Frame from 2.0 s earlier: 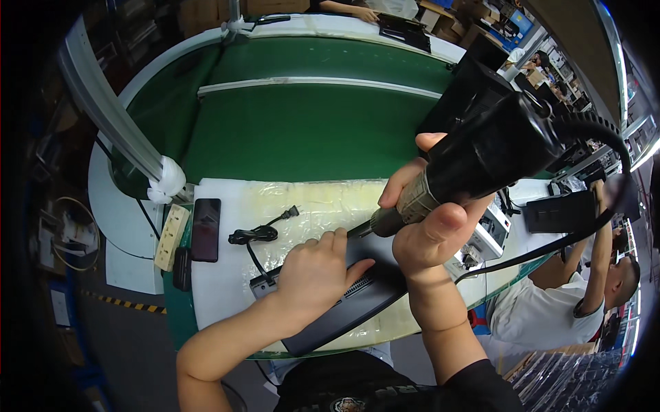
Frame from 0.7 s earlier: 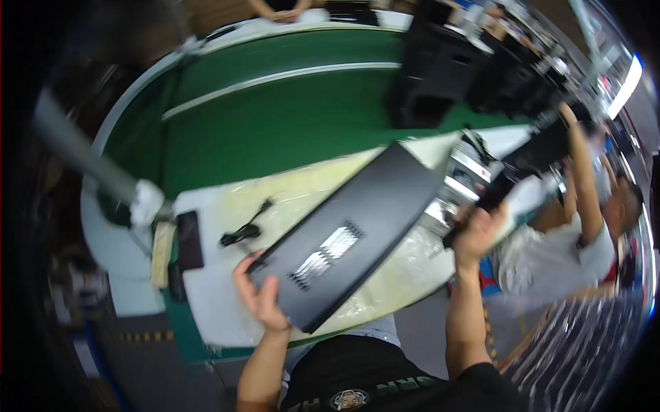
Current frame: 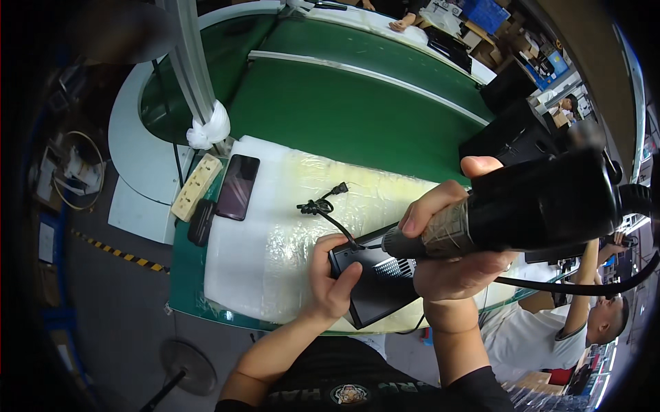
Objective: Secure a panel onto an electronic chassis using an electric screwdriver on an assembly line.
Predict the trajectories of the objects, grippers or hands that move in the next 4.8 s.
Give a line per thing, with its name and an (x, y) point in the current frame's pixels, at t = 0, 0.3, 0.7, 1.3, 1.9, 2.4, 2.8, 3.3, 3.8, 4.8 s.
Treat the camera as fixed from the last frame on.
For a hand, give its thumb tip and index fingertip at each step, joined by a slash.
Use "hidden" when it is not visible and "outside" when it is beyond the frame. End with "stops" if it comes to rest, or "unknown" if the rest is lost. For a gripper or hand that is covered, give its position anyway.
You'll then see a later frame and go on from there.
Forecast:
black corded electric screwdriver: (500, 213) (497, 206) (490, 204) (514, 219) (524, 237) (521, 226) (483, 208) (480, 207) (558, 278) (539, 241)
black vented chassis with power cord: (407, 268) (406, 266) (402, 268) (405, 269) (405, 269) (405, 269) (396, 272) (396, 271) (409, 247) (404, 262)
left hand: (357, 266)/(345, 239) (356, 267)/(343, 239) (357, 265)/(342, 238) (359, 258)/(361, 247) (361, 263)/(359, 254) (361, 262)/(343, 231) (355, 261)/(336, 237) (353, 262)/(332, 238) (330, 260)/(324, 232) (350, 262)/(339, 235)
right hand: (508, 262)/(465, 147) (522, 258)/(487, 146) (500, 269)/(486, 143) (554, 265)/(504, 153) (551, 285)/(493, 162) (547, 273)/(498, 158) (477, 280)/(486, 165) (448, 274)/(443, 166) (559, 281)/(576, 274) (567, 280)/(529, 161)

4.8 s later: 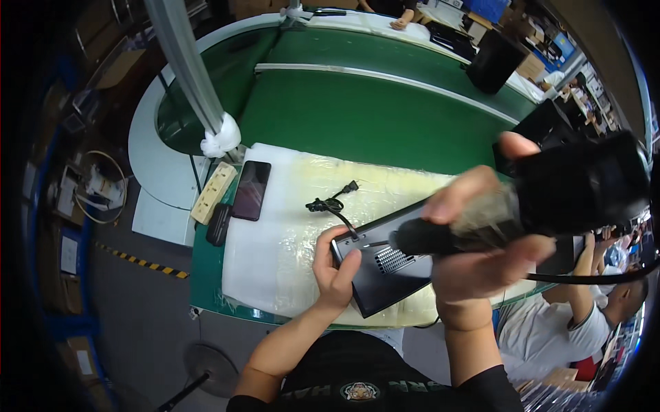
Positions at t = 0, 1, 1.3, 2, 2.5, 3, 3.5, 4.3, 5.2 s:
black corded electric screwdriver: (521, 208) (474, 191) (558, 267) (456, 267) (457, 238) stops
black vented chassis with power cord: (410, 252) (411, 255) (417, 245) (411, 70) (420, 87) stops
left hand: (356, 253)/(345, 228) (332, 246)/(337, 227) (315, 231)/(342, 243) (426, 79)/(431, 79) (420, 149)/(425, 149) (399, 263)/(394, 248) (381, 238)/(383, 236) (368, 233)/(374, 231) (453, 284)/(457, 293)
right hand: (554, 247)/(510, 130) (475, 238)/(440, 123) (589, 274)/(592, 216) (462, 262)/(469, 250) (441, 231)/(456, 217) (387, 229)/(420, 205) (361, 224)/(399, 194) (356, 231)/(383, 201) (442, 298)/(467, 277)

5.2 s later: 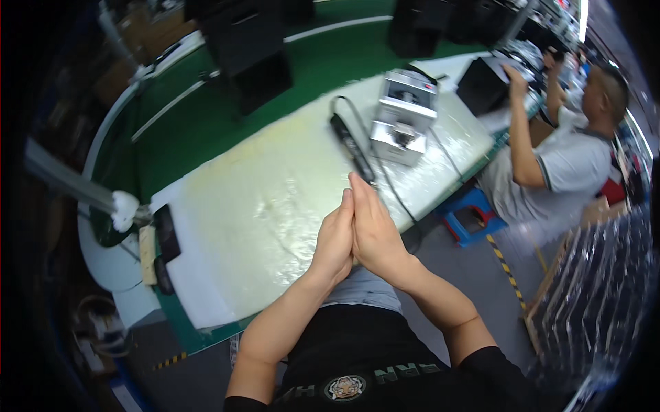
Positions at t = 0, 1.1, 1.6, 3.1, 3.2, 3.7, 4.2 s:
right hand: (349, 214)/(355, 175) (506, 294)/(485, 271) (458, 287)/(470, 281) (493, 264)/(485, 241) (468, 269)/(471, 244) (460, 282)/(462, 274) (446, 281)/(456, 271)

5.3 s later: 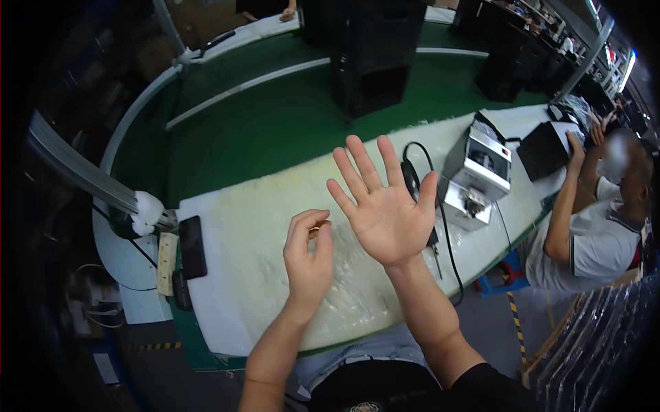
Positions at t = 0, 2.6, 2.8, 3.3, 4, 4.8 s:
left hand: (328, 227)/(329, 213) (302, 180)/(300, 173) (253, 159)/(249, 152) (315, 177)/(310, 164) (255, 176)/(250, 167) (271, 176)/(254, 158)
right hand: (437, 169)/(381, 133) (366, 129)/(319, 115) (374, 127)/(328, 112) (369, 128)/(316, 114) (351, 136)/(302, 126) (348, 142)/(308, 122)

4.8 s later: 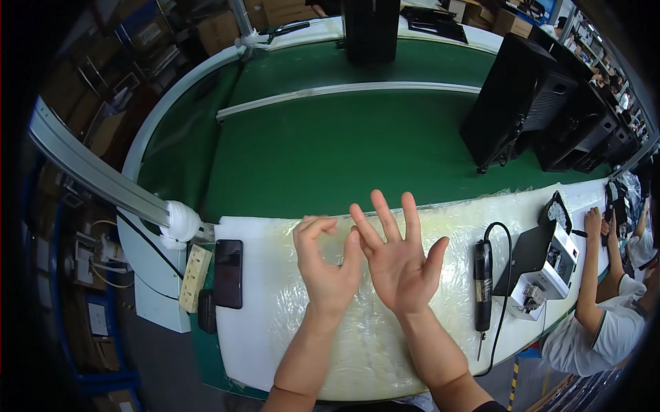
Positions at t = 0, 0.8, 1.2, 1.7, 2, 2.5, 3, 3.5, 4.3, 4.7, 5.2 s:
left hand: (347, 241)/(333, 219) (345, 230)/(325, 197) (343, 234)/(332, 196) (350, 234)/(346, 226) (335, 221)/(332, 221) (282, 214)/(322, 186) (287, 216)/(345, 192) (313, 213)/(368, 198) (304, 223)/(338, 292) (347, 233)/(364, 285) (326, 219)/(395, 228)
right hand: (453, 236)/(408, 190) (442, 244)/(405, 195) (442, 243)/(405, 194) (439, 253)/(408, 194) (440, 235)/(402, 192) (435, 218)/(422, 191) (333, 275)/(328, 244) (358, 251)/(364, 215) (440, 235)/(422, 204) (369, 271)/(403, 215) (443, 234)/(420, 202)

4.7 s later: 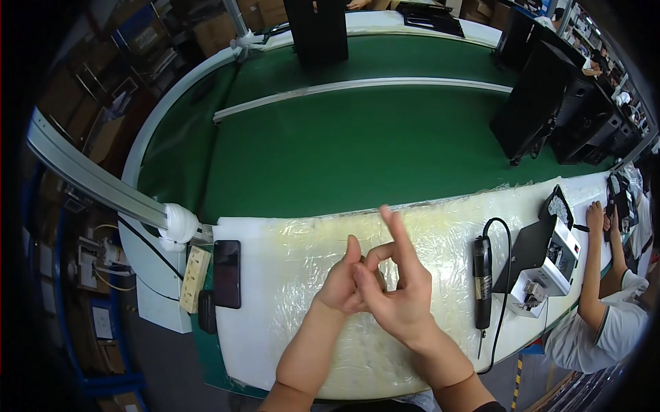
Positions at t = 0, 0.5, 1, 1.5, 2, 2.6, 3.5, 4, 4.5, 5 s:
left hand: (340, 232)/(357, 284) (319, 219)/(387, 226) (288, 233)/(320, 222) (342, 238)/(343, 222) (370, 248)/(358, 211) (368, 248)/(346, 203) (358, 241)/(354, 218) (415, 274)/(384, 219) (369, 239)/(374, 227) (421, 289)/(413, 244)
right hand: (361, 270)/(393, 213) (435, 232)/(412, 199) (463, 212)/(409, 179) (470, 214)/(416, 177) unknown

